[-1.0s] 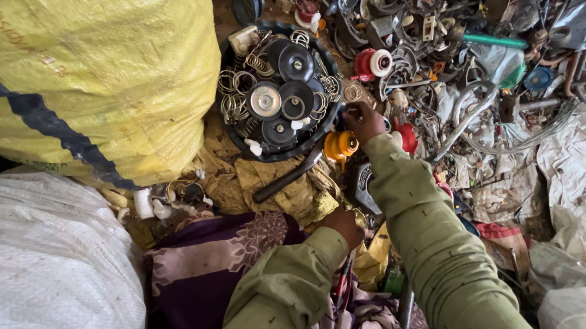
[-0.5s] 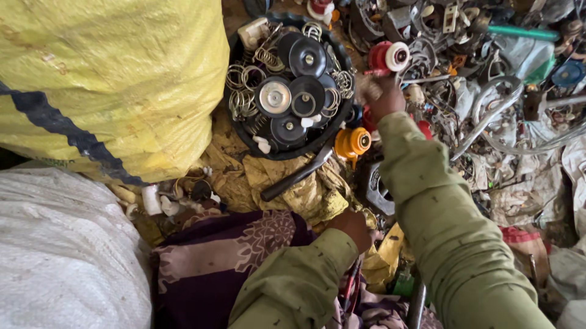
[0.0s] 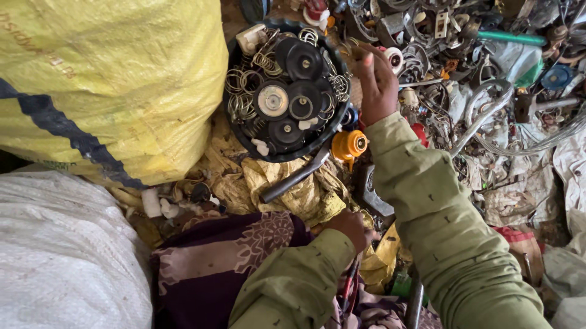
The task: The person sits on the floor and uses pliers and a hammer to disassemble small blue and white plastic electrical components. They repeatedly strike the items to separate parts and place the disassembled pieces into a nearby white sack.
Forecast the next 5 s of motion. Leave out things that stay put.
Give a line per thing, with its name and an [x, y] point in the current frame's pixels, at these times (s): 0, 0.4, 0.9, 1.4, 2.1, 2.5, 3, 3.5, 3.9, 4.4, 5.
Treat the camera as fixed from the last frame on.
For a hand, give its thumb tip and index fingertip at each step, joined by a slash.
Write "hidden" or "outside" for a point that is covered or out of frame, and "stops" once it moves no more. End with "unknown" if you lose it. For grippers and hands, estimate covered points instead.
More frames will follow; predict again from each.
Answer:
blue plastic valve component: [350, 117] [350, 117] [351, 121] [352, 115] [362, 182] [354, 190] [349, 187] [332, 180] [316, 185] [301, 206] [346, 245]
metal coil spring: [353, 51] [340, 58] stops
metal coil spring: hidden hidden hidden hidden hidden hidden hidden hidden outside outside [442, 287]
white plastic cap: hidden hidden hidden hidden hidden hidden hidden [406, 216] outside hidden hidden
left hand: [378, 235]/[358, 223] [378, 234]/[359, 225] [378, 234]/[361, 225] [375, 230]/[364, 220] [339, 170]/[354, 174] [338, 171]/[339, 173] [332, 170]/[330, 172] [321, 163]/[323, 160] [299, 155]/[312, 156] [281, 174]/[307, 178] [330, 204]/[352, 215]
right hand: [365, 58]/[352, 55] [381, 70]/[372, 68] [355, 113]/[358, 101] [347, 123]/[351, 96] [383, 177]/[386, 158] [386, 152]/[389, 142] [337, 138]/[345, 130] [418, 226]/[411, 228] outside outside [463, 289]/[445, 277]

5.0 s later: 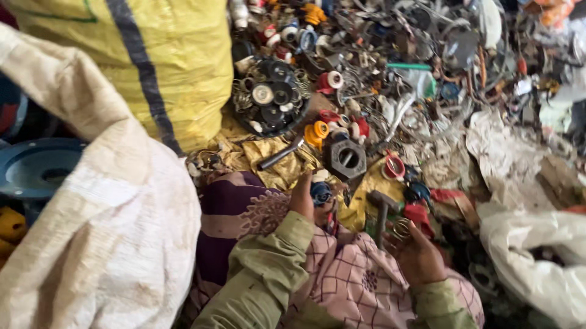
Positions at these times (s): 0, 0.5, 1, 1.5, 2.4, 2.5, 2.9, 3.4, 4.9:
blue plastic valve component: [320, 193] [315, 179] [333, 181] [326, 178] [307, 184] [302, 186] [302, 183] [294, 182] [377, 215]
metal coil spring: [399, 230] [344, 148] [297, 76] [302, 93] hidden hidden hidden hidden hidden
small pale ring: hidden hidden hidden hidden [321, 203] [322, 203] [332, 188] [308, 110] hidden
red-handled pliers: [331, 222] [331, 222] [331, 222] [331, 222] [331, 222] [331, 222] [331, 222] [331, 222] [308, 220]
left hand: [306, 171]/[323, 179] [303, 162]/[319, 165] [300, 158]/[312, 158] [273, 144]/[283, 142] [302, 166]/[306, 168] [292, 164]/[304, 170] [284, 169]/[301, 170] [274, 173]/[292, 173] [318, 214]/[314, 207]
right hand: [413, 226]/[400, 223] [331, 141]/[330, 136] [294, 87]/[300, 80] [290, 94]/[294, 86] [334, 184]/[317, 184] [335, 182]/[317, 182] [352, 172]/[333, 173] [335, 100]/[315, 106] [415, 219]/[386, 203]

